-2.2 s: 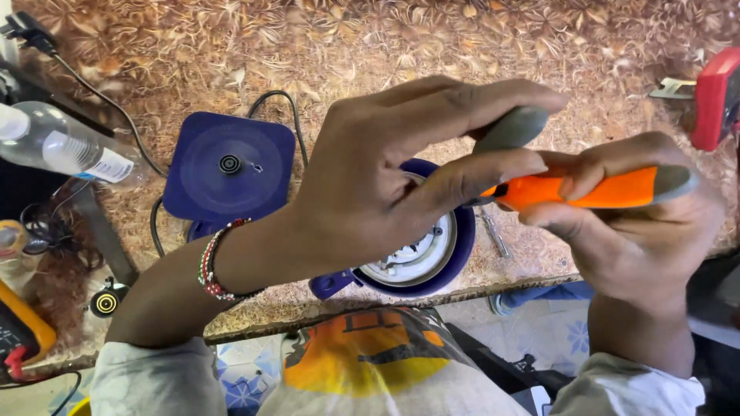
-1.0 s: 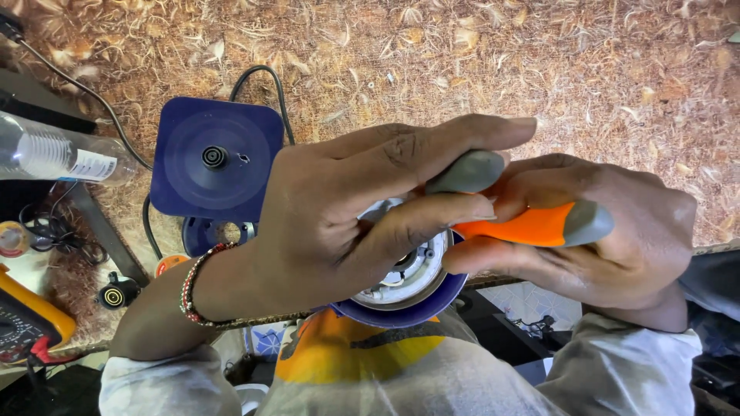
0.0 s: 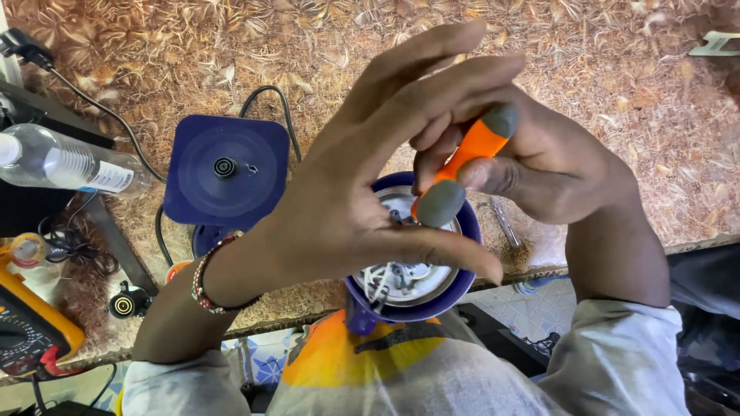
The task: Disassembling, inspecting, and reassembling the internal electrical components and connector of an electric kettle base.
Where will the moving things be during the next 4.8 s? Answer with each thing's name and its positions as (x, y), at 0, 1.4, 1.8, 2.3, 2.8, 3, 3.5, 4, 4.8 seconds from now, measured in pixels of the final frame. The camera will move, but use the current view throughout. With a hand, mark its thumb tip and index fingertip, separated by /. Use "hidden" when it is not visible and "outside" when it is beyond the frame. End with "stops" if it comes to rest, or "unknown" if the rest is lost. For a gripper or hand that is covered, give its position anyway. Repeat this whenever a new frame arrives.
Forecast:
orange and grey needle-nose pliers: (453, 171) (434, 212) (476, 226) (547, 228) (536, 224) (529, 220) (583, 165) (604, 272) (598, 268)
dark blue electric kettle body: (410, 260) (398, 253) (427, 271) (438, 265) (439, 269) (439, 270) (445, 276) (447, 280) (453, 291)
left hand: (495, 263)/(497, 78) (426, 293)/(408, 169) (434, 314)/(433, 226) (457, 298)/(466, 187) (460, 298)/(466, 188) (459, 300)/(465, 191) (461, 315)/(463, 218) (461, 311)/(455, 245) (462, 316)/(463, 256)
right hand: (465, 183)/(424, 169) (431, 242)/(501, 137) (481, 241)/(414, 184) (667, 285)/(594, 248) (643, 277)/(568, 222) (650, 266)/(557, 239) outside/(592, 184) (723, 298)/(702, 294) (702, 296)/(689, 264)

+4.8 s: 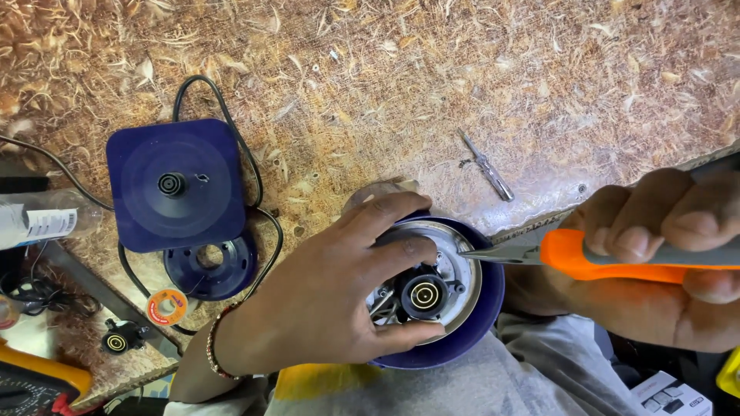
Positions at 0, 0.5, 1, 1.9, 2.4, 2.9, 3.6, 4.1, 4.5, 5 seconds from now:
orange and grey needle-nose pliers: (590, 257) (578, 263) (553, 248) (515, 226) (587, 224) (591, 281) (560, 267) (572, 264) stops
right hand: (720, 280)/(704, 251) (705, 282)/(682, 244) unknown

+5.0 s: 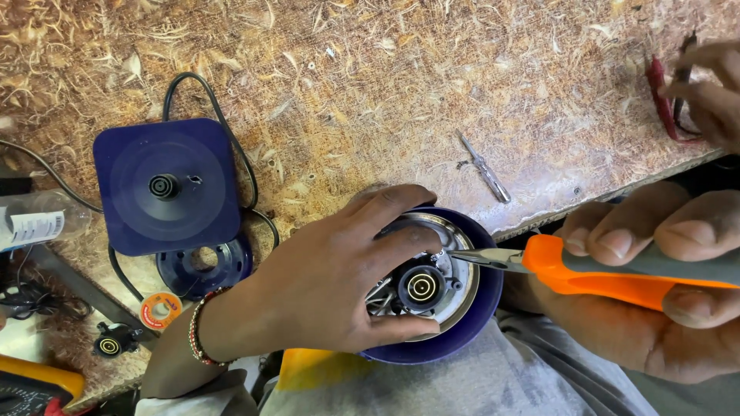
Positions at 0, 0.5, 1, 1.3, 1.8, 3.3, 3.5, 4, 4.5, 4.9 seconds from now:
orange and grey needle-nose pliers: (576, 266) (573, 264) (571, 267) (573, 265) (575, 262) (557, 265) (557, 258) (546, 250) (544, 259) (532, 254)
left hand: (434, 329)/(434, 245) (433, 329)/(438, 248) (436, 330)/(429, 255) (436, 330)/(438, 251) (434, 329)/(430, 253) (430, 306)/(433, 243) stops
right hand: (733, 319)/(674, 314) (721, 311)/(672, 310) (734, 324)/(664, 313) (736, 317)/(671, 312) (727, 314)/(681, 305) (702, 308)/(667, 277) (715, 319)/(662, 304) (697, 268)/(635, 289) (682, 287)/(651, 288) (658, 279)/(607, 300)

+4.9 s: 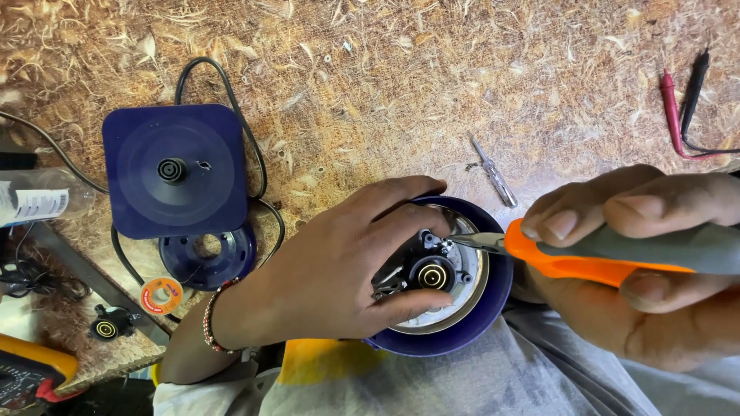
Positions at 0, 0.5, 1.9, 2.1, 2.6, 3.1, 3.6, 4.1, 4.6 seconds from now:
orange and grey needle-nose pliers: (555, 252) (544, 244) (598, 356) outside (608, 366) (559, 309) (488, 303) (503, 306) (438, 318)
dark blue electric kettle body: (437, 275) (435, 275) (437, 289) (441, 290) (428, 288) (397, 300) (386, 298) (400, 277) (400, 275)
left hand: (446, 303)/(447, 229) (445, 298)/(444, 231) (457, 311)/(471, 291) (468, 352)/(477, 324) (433, 330)/(429, 312) (227, 255)/(240, 288) (323, 321)/(334, 294) (358, 342)/(353, 311) (359, 340)/(350, 309)
right hand: (686, 280)/(628, 300) (645, 264)/(615, 274) outside outside (690, 409)/outside (552, 353)/(627, 292) (549, 294)/(513, 283) (594, 350)/(595, 307) outside/(492, 361)

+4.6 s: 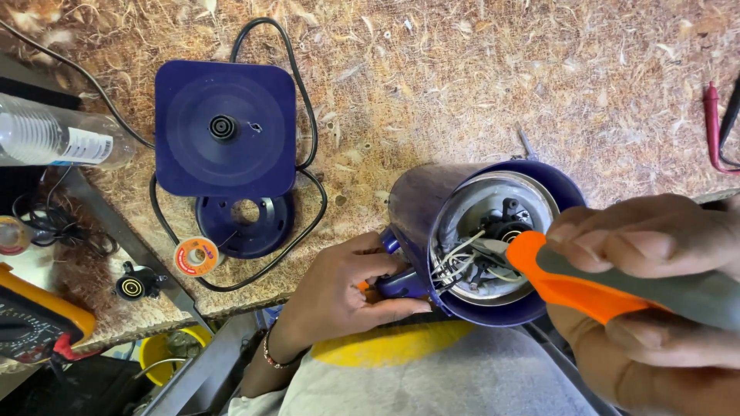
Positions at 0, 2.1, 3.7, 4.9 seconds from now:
orange and grey needle-nose pliers: (561, 273) (557, 283) (613, 302) (710, 334)
left hand: (423, 311)/(409, 282) (427, 313)/(406, 292) (426, 317)/(394, 299) (433, 320)/(397, 301)
right hand: (737, 394)/(627, 314) (674, 367)/(618, 216) (571, 356)/(649, 342) unknown

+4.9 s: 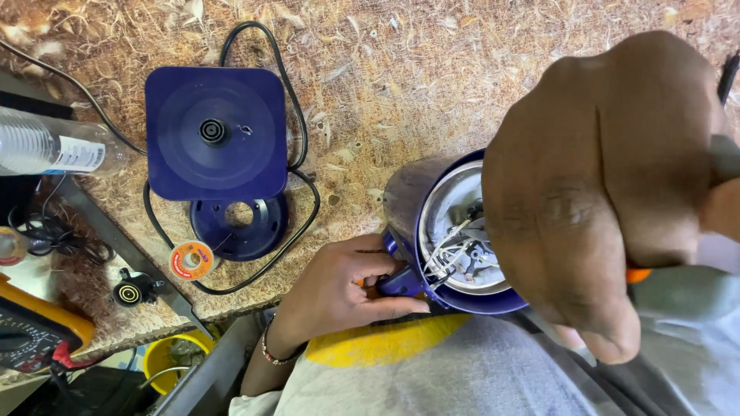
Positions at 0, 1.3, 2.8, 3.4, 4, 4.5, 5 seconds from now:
orange and grey needle-nose pliers: (647, 287) (584, 198) (547, 183) (554, 181) (603, 177) (568, 181) (560, 183)
dark blue electric kettle body: (462, 231) (489, 224) (476, 224) (480, 225) (471, 237) (486, 225) (484, 227)
left hand: (423, 312)/(388, 295) (450, 303)/(453, 209) (402, 298)/(443, 214) (408, 294)/(444, 218) (406, 291)/(433, 224) (410, 296)/(447, 218) (406, 303)/(440, 219)

